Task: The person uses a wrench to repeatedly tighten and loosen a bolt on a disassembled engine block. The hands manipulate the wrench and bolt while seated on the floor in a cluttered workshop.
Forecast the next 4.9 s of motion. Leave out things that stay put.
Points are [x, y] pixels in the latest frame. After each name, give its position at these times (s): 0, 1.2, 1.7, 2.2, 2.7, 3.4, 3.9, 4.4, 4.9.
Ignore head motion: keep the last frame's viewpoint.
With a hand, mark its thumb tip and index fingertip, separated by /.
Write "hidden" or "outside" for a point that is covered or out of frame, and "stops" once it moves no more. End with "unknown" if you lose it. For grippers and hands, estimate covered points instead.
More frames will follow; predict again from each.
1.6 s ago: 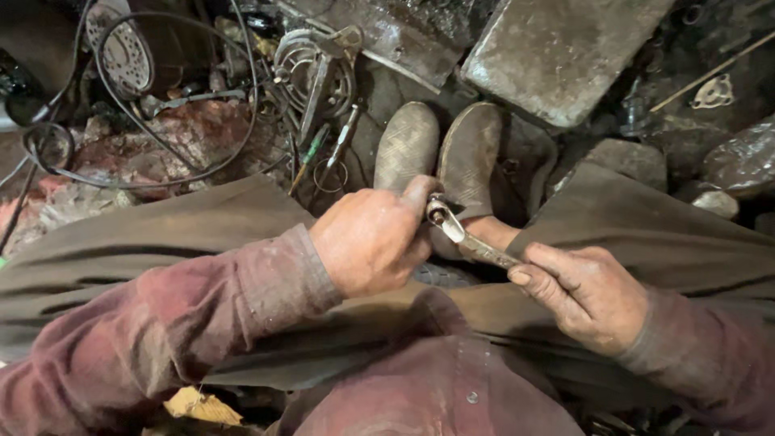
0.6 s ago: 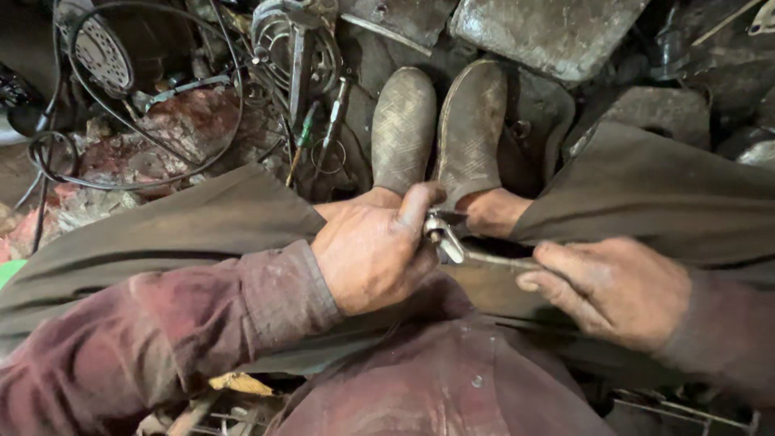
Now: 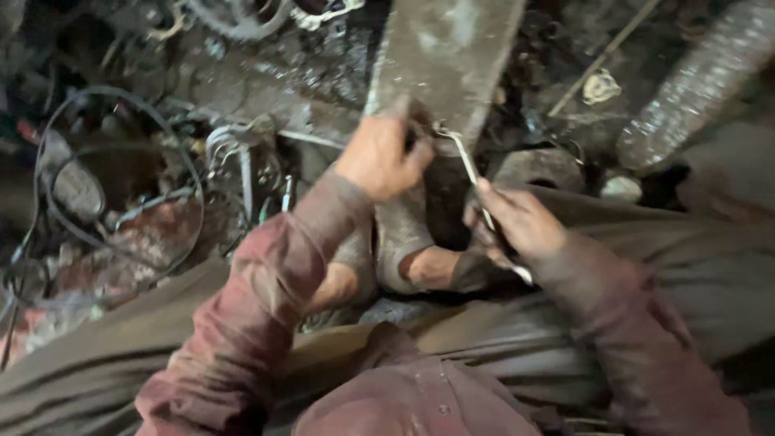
silver offset ring wrench: [481, 197] [513, 164] [507, 163] [489, 170] [479, 167] [488, 177] [484, 158] [525, 111] [519, 105]
small dark metal lever with bolt: [424, 126] [421, 92] [407, 80] [401, 95] [424, 83] [428, 97] [426, 78] [430, 65] [443, 62]
left hand: [423, 143]/[421, 118] [434, 154]/[427, 132] [403, 102]/[387, 36] [395, 108]/[387, 62] [422, 99]/[415, 50] [419, 113]/[431, 62] [416, 95]/[427, 36] [429, 81]/[430, 26] [435, 76]/[431, 25]
right hand: [482, 188]/[470, 223] [496, 204]/[503, 164] [491, 207]/[499, 171] [478, 209]/[495, 161] [467, 198]/[482, 147] [482, 208]/[475, 159] [480, 183]/[471, 142] [524, 128]/[531, 94] [516, 127]/[531, 98]

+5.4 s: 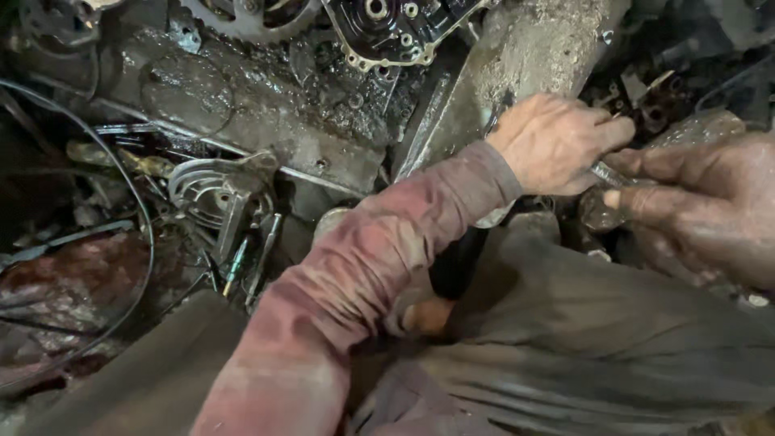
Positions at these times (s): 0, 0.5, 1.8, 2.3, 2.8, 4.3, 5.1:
silver offset ring wrench: [609, 177] [601, 182] [545, 202] [546, 197] [540, 213] [539, 160] [575, 166]
small dark metal lever with bolt: [494, 119] hidden [477, 111] [508, 113] [519, 122] hidden [492, 91]
left hand: [608, 163]/[621, 130] [599, 142]/[579, 124] [497, 135]/[461, 80] [505, 139]/[503, 81] [498, 144]/[508, 89] [519, 151]/[530, 87] [567, 146]/[568, 122]
right hand: [618, 193]/[627, 187] [609, 152]/[620, 131] [544, 250]/[551, 197] [544, 242]/[538, 206] [529, 251]/[540, 218] [535, 225]/[550, 167] [573, 194]/[590, 152]

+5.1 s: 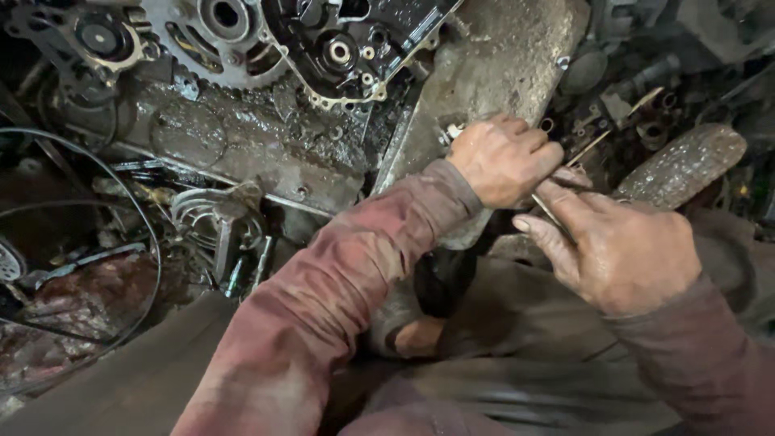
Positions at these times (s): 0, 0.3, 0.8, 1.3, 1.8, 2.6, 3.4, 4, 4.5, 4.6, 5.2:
silver offset ring wrench: [541, 203] [545, 202] [539, 195] [514, 186] [526, 189] [524, 191] [527, 176] [541, 145] [533, 167] [515, 162] [552, 213]
small dark metal lever with bolt: [451, 134] [451, 134] [451, 134] [448, 146] [447, 156] [455, 162] [455, 160] [475, 163] [463, 166] [458, 162] [475, 171]
left hand: [539, 184]/[537, 162] [542, 171]/[540, 156] [538, 164]/[531, 150] [518, 165]/[544, 120] [431, 166]/[455, 109] [432, 159]/[450, 128] [433, 159]/[447, 129] [442, 155]/[469, 126] [442, 158]/[463, 129] [441, 158]/[460, 132] [456, 160]/[472, 125]
right hand: [535, 230]/[549, 191] [532, 221]/[542, 178] [537, 201]/[564, 154] [518, 221]/[525, 193] [540, 224]/[539, 196] [549, 233]/[560, 202] [547, 223]/[539, 177] [573, 182]/[561, 136] [495, 252]/[482, 195] [486, 260]/[472, 204] [555, 275]/[560, 215]

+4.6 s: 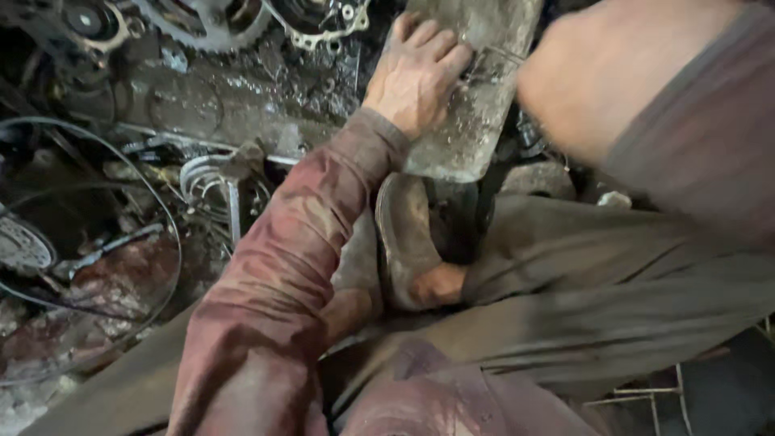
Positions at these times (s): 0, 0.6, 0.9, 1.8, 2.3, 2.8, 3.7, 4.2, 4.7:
silver offset ring wrench: [533, 64] [579, 126] [516, 149] [495, 166] [480, 149] [494, 135] [495, 167] [489, 171] [513, 111]
small dark metal lever with bolt: [469, 76] [486, 69] [484, 64] [485, 70] [481, 62] [474, 48] [479, 98] [460, 101] [439, 76]
left hand: [451, 86]/[469, 51] [467, 79]/[481, 32] [476, 72]/[486, 20] [459, 89]/[474, 52] [463, 80]/[474, 39] [494, 92]/[451, 30] [526, 104]/[458, 98] [511, 90]/[423, 41] [417, 91]/[466, 31]
right hand: [507, 181]/[488, 123] [586, 192]/[588, 128] [506, 204]/[512, 150] [478, 205]/[497, 158] [454, 204]/[488, 157] [467, 196]/[470, 182] [479, 218]/[479, 204] [475, 212]/[478, 202] [500, 175]/[497, 178]

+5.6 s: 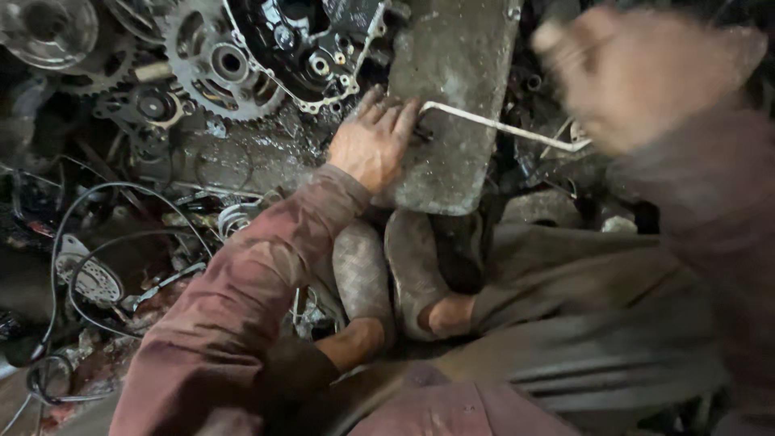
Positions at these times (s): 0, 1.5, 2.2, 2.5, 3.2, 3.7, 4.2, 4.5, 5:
silver offset ring wrench: [503, 126] [480, 155] [470, 113] [459, 122] [464, 139] [460, 145] [476, 135] [475, 148] [487, 245]
small dark metal lever with bolt: [418, 128] hidden hidden hidden hidden hidden [419, 103] [420, 99] [452, 153]
left hand: [404, 145]/[411, 95] [454, 99]/[451, 81] [440, 71]/[436, 64] [445, 81]/[443, 49] [419, 110]/[401, 58] [411, 123]/[419, 92] [414, 112]/[389, 78] [431, 104]/[414, 85] [458, 181]/[450, 123]
right hand: [532, 84]/[564, 73] [488, 182]/[511, 175] [476, 143]/[507, 143] [470, 132]/[497, 123] [470, 168]/[486, 173] [467, 158]/[481, 173] [477, 158]/[494, 175] [474, 171]/[491, 183] [505, 267]/[471, 308]

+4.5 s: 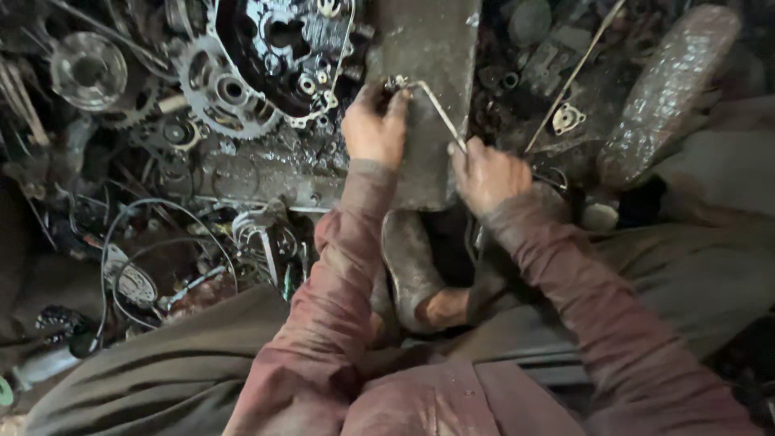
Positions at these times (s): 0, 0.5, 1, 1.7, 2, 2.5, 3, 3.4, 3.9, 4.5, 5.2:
silver offset ring wrench: [451, 128] [459, 207] [461, 231] [467, 250] [465, 244] [447, 239] [439, 225] [433, 217] [442, 273] [439, 312] [455, 327]
small dark metal lever with bolt: [394, 87] [415, 122] [415, 150] [445, 142] [453, 133] [440, 157] [409, 138] [393, 153] [400, 197] [387, 244] [398, 253]
left hand: [403, 89]/[388, 76] [423, 147]/[411, 96] [420, 161]/[411, 105] [428, 158]/[445, 108] [437, 157]/[455, 108] [426, 157]/[435, 128] [411, 149]/[419, 143] [384, 155]/[385, 120] [378, 203]/[409, 176] [372, 254]/[390, 225] [377, 260]/[400, 230]
right hand: [451, 149]/[470, 160] [477, 226]/[450, 268] [473, 252]/[454, 296] [475, 279]/[458, 335] [475, 282]/[456, 342] [439, 275]/[425, 302] [417, 245]/[415, 248] [427, 238]/[426, 242] [460, 283]/[446, 316] [455, 326]/[466, 371] [466, 337]/[475, 382]

